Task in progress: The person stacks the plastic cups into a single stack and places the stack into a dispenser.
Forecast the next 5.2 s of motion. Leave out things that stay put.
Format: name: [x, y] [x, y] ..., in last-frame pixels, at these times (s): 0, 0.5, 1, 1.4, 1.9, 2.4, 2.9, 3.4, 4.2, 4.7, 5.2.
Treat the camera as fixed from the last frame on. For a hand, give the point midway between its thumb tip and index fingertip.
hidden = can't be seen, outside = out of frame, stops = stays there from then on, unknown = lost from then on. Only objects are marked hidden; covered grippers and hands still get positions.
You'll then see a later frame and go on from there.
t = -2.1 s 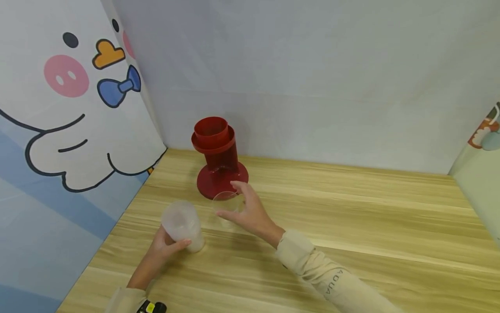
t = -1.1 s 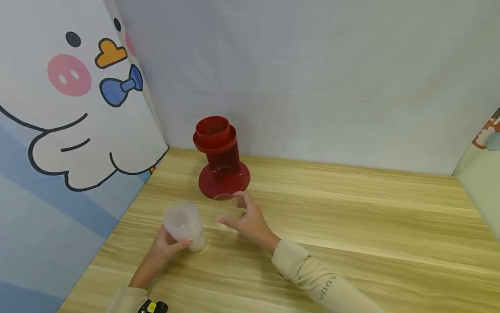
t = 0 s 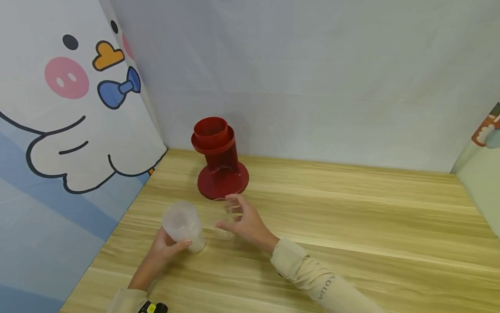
clear plastic cup: [224, 218] [224, 213] [224, 206] [223, 201] [217, 197] [205, 193] [191, 191] [176, 193] [175, 212] [178, 217] hidden
right hand: [220, 208] [224, 201] [224, 195] [224, 191] [217, 190] [207, 186] [193, 183] [180, 185] [177, 200] [182, 210] [186, 209]

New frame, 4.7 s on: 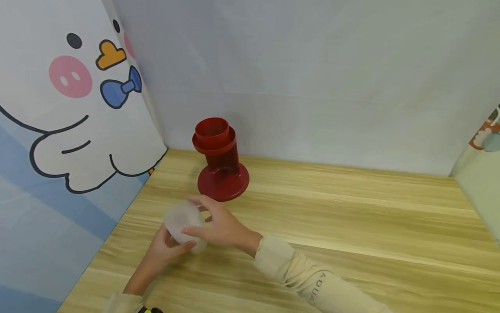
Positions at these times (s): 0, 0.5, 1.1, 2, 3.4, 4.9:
stack of translucent plastic cups: [185, 227] [187, 225] [186, 222] [193, 195] [197, 119] [210, 106]
left hand: [190, 222] [183, 220] [183, 217] [187, 188] [193, 116] [203, 103]
right hand: [186, 210] [190, 209] [192, 209] [198, 183] [207, 112] [217, 99]

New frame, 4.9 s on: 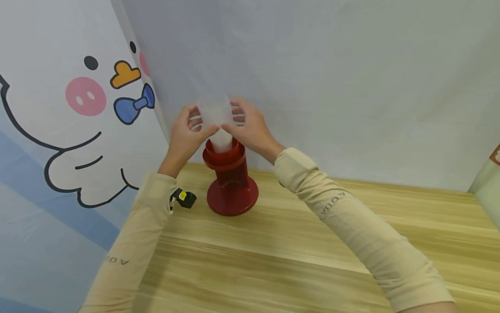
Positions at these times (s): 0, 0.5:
right hand: [224, 115] [226, 127]

